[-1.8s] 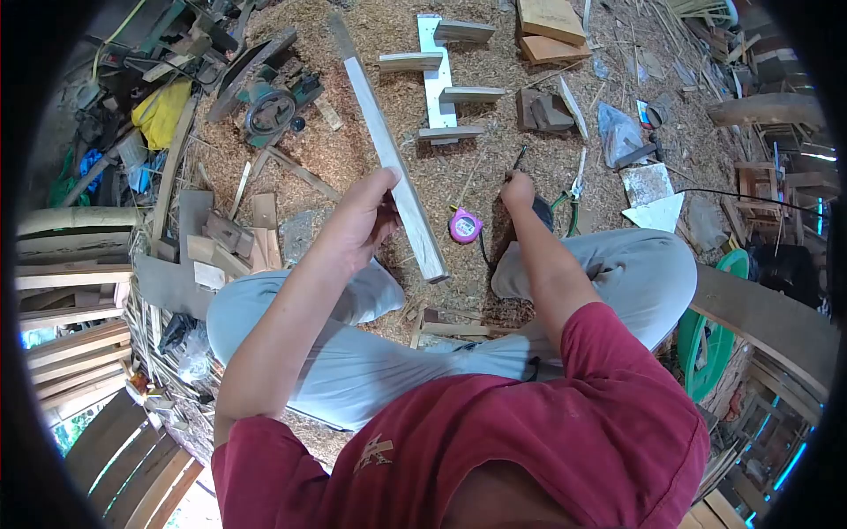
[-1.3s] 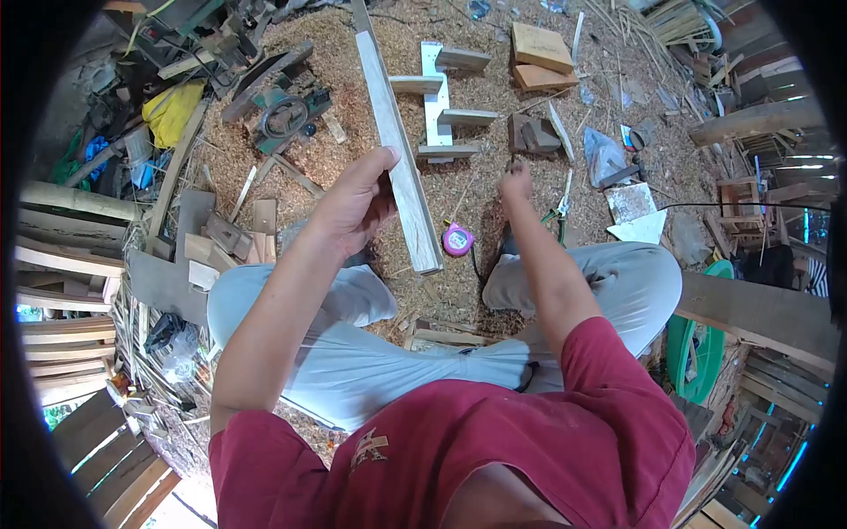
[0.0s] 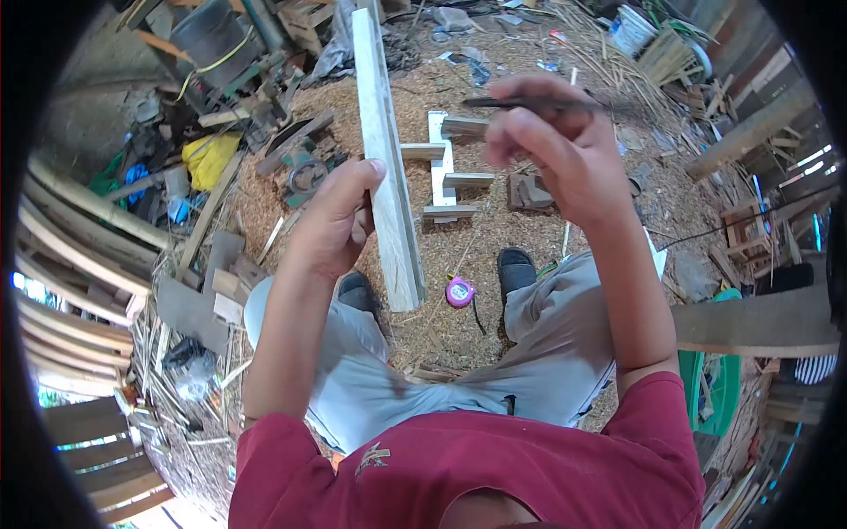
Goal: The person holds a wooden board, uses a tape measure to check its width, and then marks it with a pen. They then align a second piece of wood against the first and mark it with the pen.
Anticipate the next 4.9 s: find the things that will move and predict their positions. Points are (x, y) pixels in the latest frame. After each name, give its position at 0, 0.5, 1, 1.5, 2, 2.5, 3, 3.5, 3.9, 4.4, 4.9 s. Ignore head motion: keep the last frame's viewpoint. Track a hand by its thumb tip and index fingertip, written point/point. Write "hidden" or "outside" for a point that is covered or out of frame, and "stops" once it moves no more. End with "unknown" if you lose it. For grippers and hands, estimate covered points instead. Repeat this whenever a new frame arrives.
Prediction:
black pen: (545, 103) (468, 220) (436, 225) (431, 223) (425, 222) (428, 205) (431, 214) (438, 219) (450, 258) (441, 223) (449, 189)
short pale wooden strip: (384, 161) (373, 196) (387, 206) (384, 207) (384, 205) (387, 205) (391, 208) (398, 212) (399, 217) (397, 229) (396, 237)
long dark wooden strip: (397, 139) (381, 179) (394, 195) (391, 192) (390, 189) (394, 187) (399, 187) (407, 195) (409, 198) (412, 204) (410, 207)
left hand: (373, 156)/(391, 175) (363, 180)/(375, 187) (375, 191)/(391, 199) (373, 189)/(390, 200) (373, 189)/(393, 202) (376, 191)/(395, 200) (380, 193)/(399, 202) (385, 202)/(407, 215) (387, 212)/(405, 219) (387, 228)/(408, 231) (392, 241)/(411, 229)
right hand: (515, 112)/(491, 97) (425, 265)/(425, 248) (403, 277)/(404, 258) (404, 279)/(405, 260) (404, 276)/(404, 257) (412, 260)/(410, 246) (413, 272)/(410, 257) (412, 269)/(411, 258) (416, 292)/(412, 277) (406, 275)/(411, 259) (418, 234)/(421, 221)

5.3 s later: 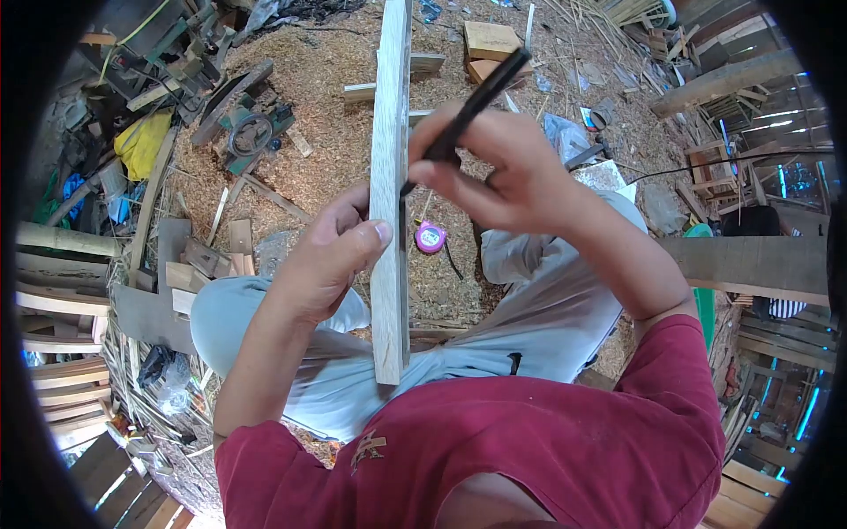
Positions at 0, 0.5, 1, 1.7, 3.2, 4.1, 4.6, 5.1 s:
black pen: (464, 119) (491, 92) (514, 86) (535, 66) (570, 39) (589, 26) (630, 25) (506, 84)
short pale wooden strip: (386, 193) (399, 202) (410, 208) (418, 211) (434, 215) (443, 219) (439, 208) (434, 205)
long dark wooden strip: (404, 145) (424, 139) (439, 139) (454, 146) (477, 145) (488, 149) (444, 142) (431, 134)
left hand: (384, 229)/(397, 200) (398, 259)/(408, 211) (411, 283)/(413, 218) (410, 301)/(411, 228) (407, 320)/(424, 234) (429, 324)/(427, 250) (426, 293)/(426, 246) (428, 285)/(421, 243)
right hand: (421, 180)/(422, 159) (439, 147)/(444, 124) (460, 131)/(463, 106) (485, 108)/(490, 90) (529, 70)/(535, 56) (547, 50)/(553, 42) (602, 15)/(592, 9) (497, 50)/(458, 72)

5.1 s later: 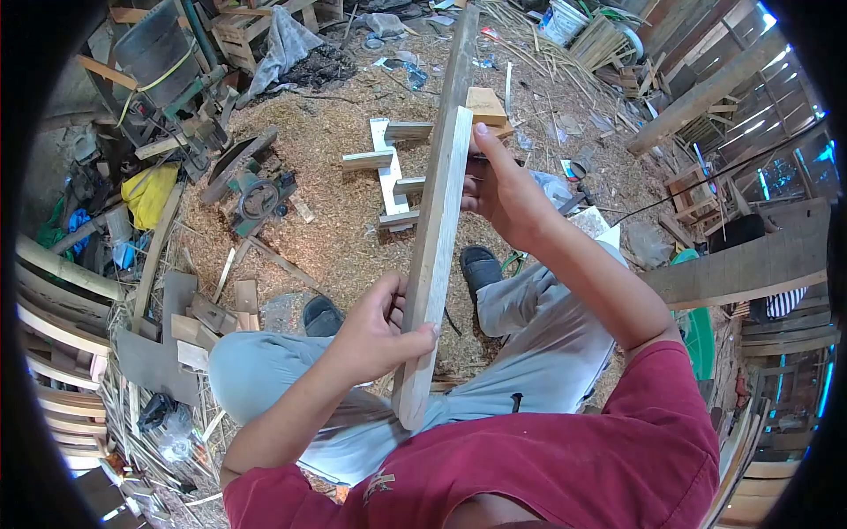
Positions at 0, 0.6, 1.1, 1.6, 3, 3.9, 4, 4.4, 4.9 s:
black pen: (487, 157) (507, 168) (486, 191) (487, 187) hidden (405, 224) (405, 223) (402, 238) (407, 242)
short pale wooden strip: (434, 264) (452, 255) (429, 272) (420, 281) (321, 211) (308, 165) (306, 167) (301, 168) (312, 168)
long dark wooden strip: (429, 205) (445, 191) (442, 168) (437, 194) (443, 181) (383, 237) (382, 238) (383, 250) (393, 251)
left hand: (433, 330)/(424, 297) (447, 345)/(434, 291) (442, 294)/(429, 271) (424, 282)/(438, 279) (283, 144)/(314, 151) (264, 118)/(296, 114) (262, 119)/(293, 114) (256, 121)/(284, 115) (271, 128)/(297, 119)
right hand: (477, 130)/(447, 150) (466, 164)/(456, 150) (437, 202)/(445, 181) (453, 178)/(435, 169) (451, 126)/(431, 133) (376, 219)/(371, 217) (377, 222)/(372, 219) (370, 249)/(367, 231) (373, 255)/(373, 239)

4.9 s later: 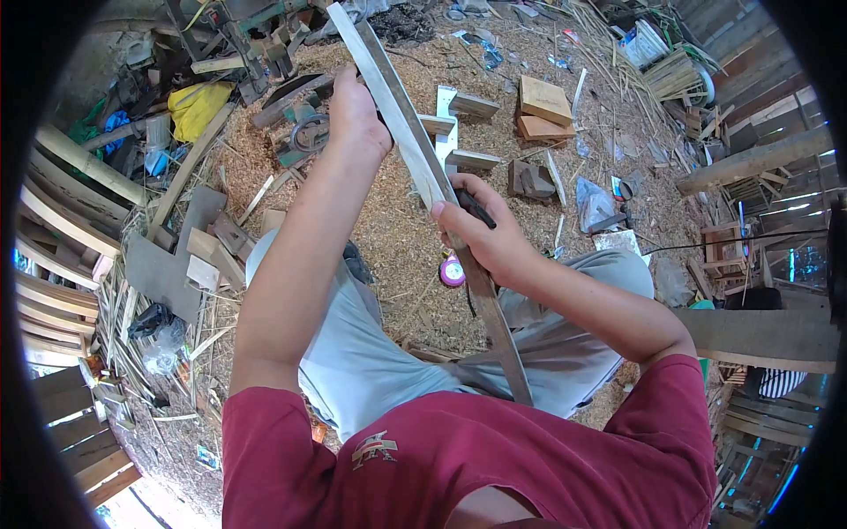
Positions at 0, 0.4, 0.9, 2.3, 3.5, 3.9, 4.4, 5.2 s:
black pen: (471, 205) (516, 203) (493, 200) (489, 194) (491, 200) (490, 200) stops
short pale wooden strip: (392, 108) (407, 99) (419, 106) (415, 99) (416, 100) (414, 98) (413, 101) (408, 103)
left hand: (355, 61)/(383, 60) (365, 51)/(399, 60) (379, 65)/(398, 70) (373, 67)/(393, 67) (373, 68)/(394, 66) (371, 69)/(393, 66) (368, 71)/(393, 66) (377, 57)/(389, 63)
right hand: (436, 207)/(435, 193) (470, 191)/(445, 188) (459, 207)/(472, 182) (454, 197)/(474, 178) (455, 198)/(477, 181) (454, 202)/(476, 181) (454, 204)/(479, 185) (451, 207)/(476, 188)

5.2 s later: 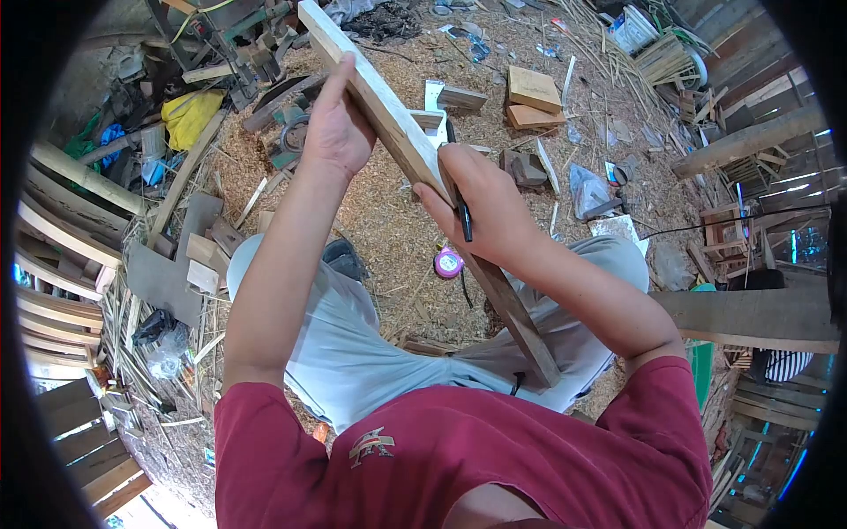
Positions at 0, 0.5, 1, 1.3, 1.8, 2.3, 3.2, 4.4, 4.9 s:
black pen: (459, 188) (461, 186) (479, 181) (480, 184) (487, 188) (462, 190) (463, 189) (450, 186) (462, 176)
short pale wooden strip: (379, 95) (379, 105) (377, 103) (378, 104) (381, 105) (379, 104) (353, 97) (360, 90) (363, 89)
long dark wooden strip: (439, 202) (440, 209) (449, 215) (452, 217) (434, 210) (431, 205) (436, 185) (421, 177) (420, 198)
left hand: (346, 55)/(362, 59) (365, 69)/(371, 76) (356, 62)/(363, 57) (354, 59)/(360, 53) (362, 64)/(362, 67) (363, 62)/(362, 68) (323, 56)/(352, 29) (334, 51)/(354, 60) (349, 60)/(363, 78)
right hand: (425, 192)/(449, 173) (426, 195)/(444, 177) (442, 180)/(435, 186) (440, 189)/(428, 198) (444, 209)/(471, 187) (425, 198)/(449, 186) (414, 208)/(424, 194) (407, 198)/(411, 191) (409, 202)/(430, 162)

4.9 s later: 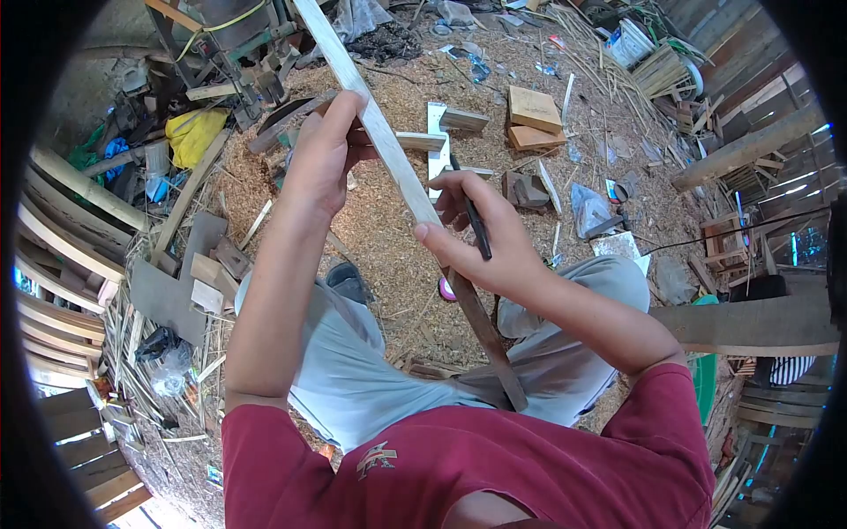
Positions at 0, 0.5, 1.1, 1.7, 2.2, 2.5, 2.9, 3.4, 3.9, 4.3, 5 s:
black pen: (471, 210) (502, 177) (509, 73) outside outside outside (429, 123) (511, 302) (556, 189) (459, 163) (579, 151)
short pale wooden strip: (373, 122) (379, 133) (378, 104) (363, 91) (361, 91) (363, 91) (369, 102) (379, 119) (380, 118) (375, 109) (524, 69)
long dark wooden strip: (430, 231) (438, 215) (434, 185) (419, 174) (417, 172) (420, 175) (427, 188) (444, 215) (444, 208) (423, 213) (418, 199)
left hand: (358, 92)/(372, 109) (351, 90)/(373, 98) (352, 80)/(377, 80) (355, 76)/(366, 76) (352, 73)/(363, 79) (355, 75)/(366, 79) (351, 77)/(366, 80) (353, 81)/(370, 80) (357, 80)/(376, 81) (358, 81)/(381, 89) (356, 97)/(382, 103)
right hand: (421, 237)/(439, 195) (490, 178)/(472, 144) (482, 85)/(475, 56) outside outside outside (431, 138)/(405, 101) (510, 320)/(504, 290) (527, 235)/(522, 214) (424, 223)/(454, 203) (541, 130)/(541, 142)

